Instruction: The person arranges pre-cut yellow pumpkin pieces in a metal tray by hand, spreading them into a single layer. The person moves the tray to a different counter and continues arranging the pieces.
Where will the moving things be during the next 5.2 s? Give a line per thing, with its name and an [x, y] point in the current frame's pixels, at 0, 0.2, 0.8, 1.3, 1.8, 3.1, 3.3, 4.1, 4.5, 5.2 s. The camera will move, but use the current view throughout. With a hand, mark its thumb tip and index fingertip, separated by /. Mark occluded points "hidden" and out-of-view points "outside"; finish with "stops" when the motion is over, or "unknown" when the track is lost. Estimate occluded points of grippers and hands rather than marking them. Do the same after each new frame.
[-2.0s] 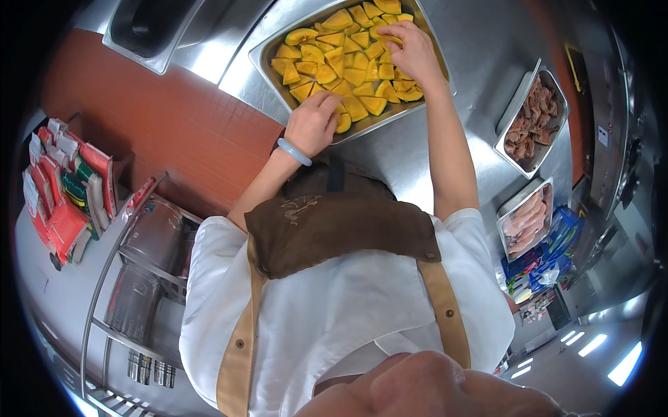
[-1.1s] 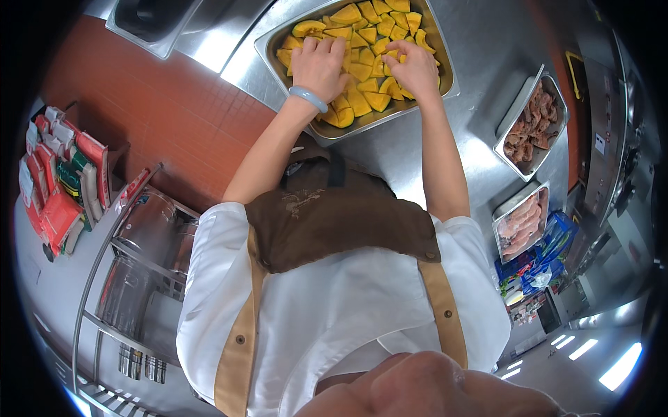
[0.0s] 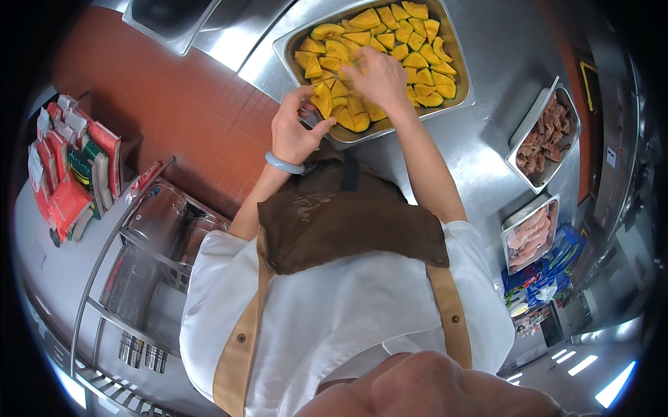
thick curved pumpkin chunk: [320, 99] [318, 101] [331, 93] [370, 81] [375, 72] [368, 73] [386, 77] [387, 96] [415, 85] [370, 84]
small green-edged pumpkin piece: hidden hidden hidden hidden hidden hidden hidden hidden [454, 94] [476, 73]
left hand: [330, 120]/[311, 91] [327, 123]/[309, 93] [341, 113]/[323, 84] [379, 104]/[364, 69] [378, 93]/[367, 62] [373, 93]/[360, 66] [391, 97]/[377, 70] [392, 114]/[377, 89] [419, 106]/[406, 78] [378, 101]/[362, 72]
right hand: [345, 67]/[359, 56] [338, 45]/[348, 31] [385, 38]/[391, 28] [427, 47]/[427, 40] [427, 45]/[434, 33] [465, 57]/[471, 51] [452, 86]/[457, 77] [451, 85]/[458, 81] [450, 88]/[457, 80] [489, 74]/[481, 65]

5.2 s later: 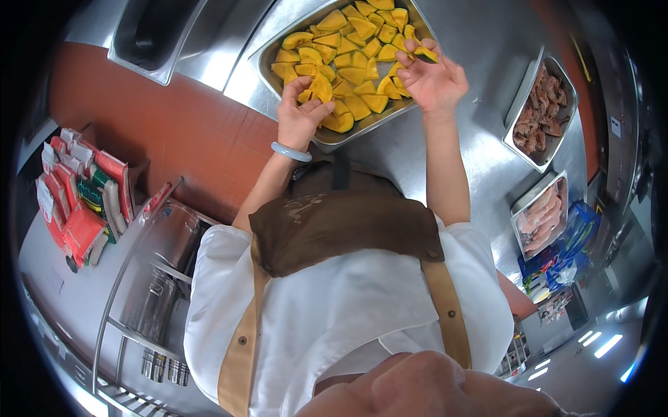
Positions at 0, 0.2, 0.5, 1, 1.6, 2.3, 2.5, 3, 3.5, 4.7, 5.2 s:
thick curved pumpkin chunk: [320, 89] [309, 102] [264, 110] [248, 116] [247, 116] [245, 116] [252, 112] [269, 103] [274, 102] [261, 112] [265, 113]
small green-edged pumpkin piece: [424, 54] [386, 62] [347, 50] hidden hidden hidden hidden hidden hidden hidden hidden
left hand: [331, 104]/[312, 78] [319, 118]/[304, 87] [277, 123]/[263, 96] [257, 123]/[246, 105] [254, 125]/[245, 106] [255, 121]/[243, 103] [261, 118]/[249, 101] [278, 111]/[266, 91] [283, 110]/[271, 89] [267, 120]/[255, 106] [271, 123]/[260, 108]
right hand: [438, 52]/[427, 44] [375, 35]/[373, 38] [336, 43]/[347, 36] [289, 73]/[293, 60] [287, 70]/[286, 66] [265, 96]/[258, 89] [270, 88]/[268, 81] [365, 71]/[370, 60] [368, 67]/[373, 60] [362, 94]/[354, 80] [357, 93]/[360, 78]

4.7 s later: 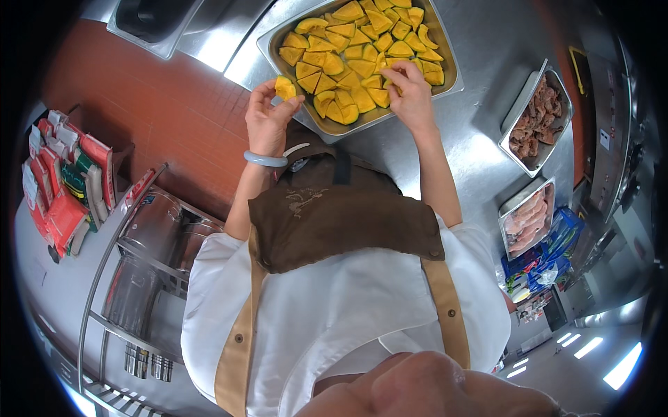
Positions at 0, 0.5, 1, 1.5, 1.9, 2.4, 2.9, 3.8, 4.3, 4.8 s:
thick curved pumpkin chunk: [285, 88] [290, 90] [285, 92] [275, 94] [265, 87] hidden hidden hidden [327, 58] [307, 63]
left hand: [292, 98]/[279, 81] [298, 101]/[285, 83] [292, 102]/[279, 86] [283, 102]/[274, 79] [282, 96]/[269, 68] [321, 92]/[313, 64] [325, 74]/[331, 53] [338, 73]/[335, 52] [334, 65]/[329, 40] [317, 74]/[314, 44]
right hand: [391, 84]/[386, 68] [384, 82]/[391, 67] [337, 75]/[341, 59] [343, 74]/[338, 62] [340, 75]/[337, 59] [341, 75]/[340, 62] [343, 76]/[347, 64] [382, 63]/[380, 57] [353, 66]/[357, 60] [350, 68]/[350, 52]

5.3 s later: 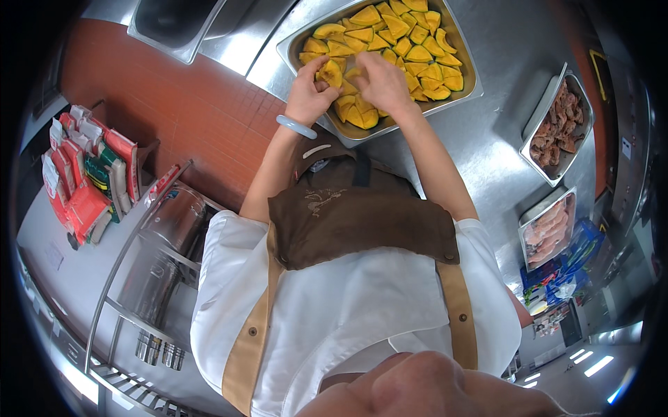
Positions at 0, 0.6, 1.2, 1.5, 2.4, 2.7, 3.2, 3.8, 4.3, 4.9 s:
thick curved pumpkin chunk: [330, 73] hidden hidden hidden [353, 66] stops
long thin pumpkin slice: hidden hidden hidden hidden [396, 24] [355, 70] [355, 74] [357, 76] [364, 73] [365, 78]
left hand: [334, 87]/[327, 59] [365, 70]/[362, 54] [359, 66]/[355, 56] [359, 71]/[354, 57] [305, 68]/[312, 59] [307, 76]/[310, 70] [347, 83]/[342, 68] [349, 81]/[351, 70] [351, 81]/[353, 70] [342, 72]/[326, 51]
right hand: [357, 74]/[362, 61] [406, 64]/[421, 59] [408, 65]/[418, 64] [407, 66]/[414, 68] [396, 30]/[411, 26] [358, 72]/[366, 60] [355, 81]/[360, 79] [362, 78]/[370, 78] [368, 81]/[375, 69] [464, 73]/[467, 55]

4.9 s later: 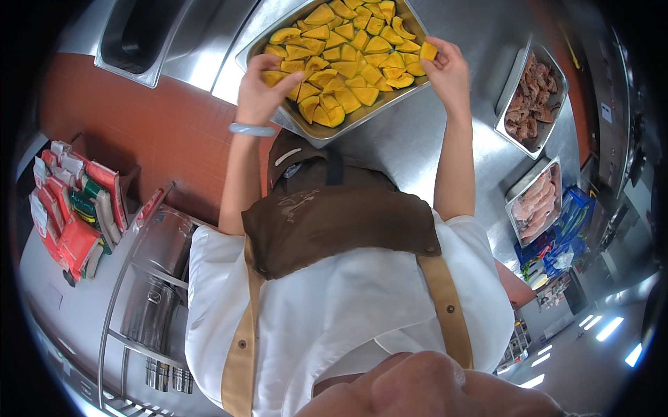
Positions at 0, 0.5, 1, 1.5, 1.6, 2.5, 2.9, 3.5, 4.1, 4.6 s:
pumpkin wedge: [273, 78] [256, 82] [296, 67] [290, 61] [289, 61] [351, 62] [357, 62] [357, 62] hidden hidden
small square pumpkin piece: [428, 51] [354, 61] [379, 35] [359, 17] [359, 19] hidden hidden hidden hidden hidden
pointed pumpkin wedge: [284, 35] [284, 35] [284, 35] [284, 35] [284, 35] [284, 35] [273, 42] [258, 51] [260, 58] [256, 53]
left hand: [296, 75]/[278, 57] [264, 93]/[252, 71] [296, 82]/[287, 60] [294, 74]/[281, 56] [293, 73]/[281, 56] [344, 70]/[341, 48] [292, 47]/[295, 39] [261, 49]/[248, 46] [249, 70]/[241, 58] [231, 68]/[223, 56]
right hand: [423, 58]/[425, 39] [351, 71]/[354, 52] [378, 43]/[383, 23] [373, 28]/[353, 14] [373, 27]/[353, 13] [421, 93]/[433, 73] [412, 89]/[421, 68] [412, 84]/[419, 65] [284, 37]/[283, 36] [284, 41]/[274, 34]

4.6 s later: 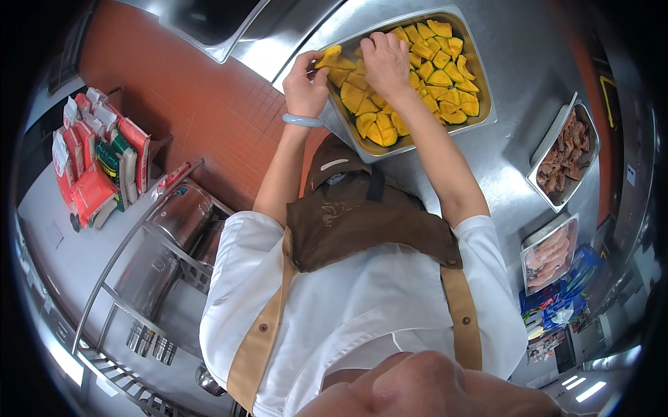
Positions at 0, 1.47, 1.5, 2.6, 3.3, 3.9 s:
pointed pumpkin wedge: [329, 56] hidden hidden [358, 52] stops
flat triangular pumpkin slice: hidden [424, 89] [423, 89] [499, 123] [465, 93] hidden
left hand: [324, 66]/[319, 53] [368, 55]/[371, 51] [368, 53]/[371, 48] [420, 103]/[425, 85] [336, 117]/[324, 100] [370, 169]/[367, 168]
right hand: [371, 55]/[365, 47] [445, 81]/[453, 75] [447, 81]/[455, 75] [502, 129]/[504, 119] [464, 90]/[470, 84] [467, 237]/[478, 225]

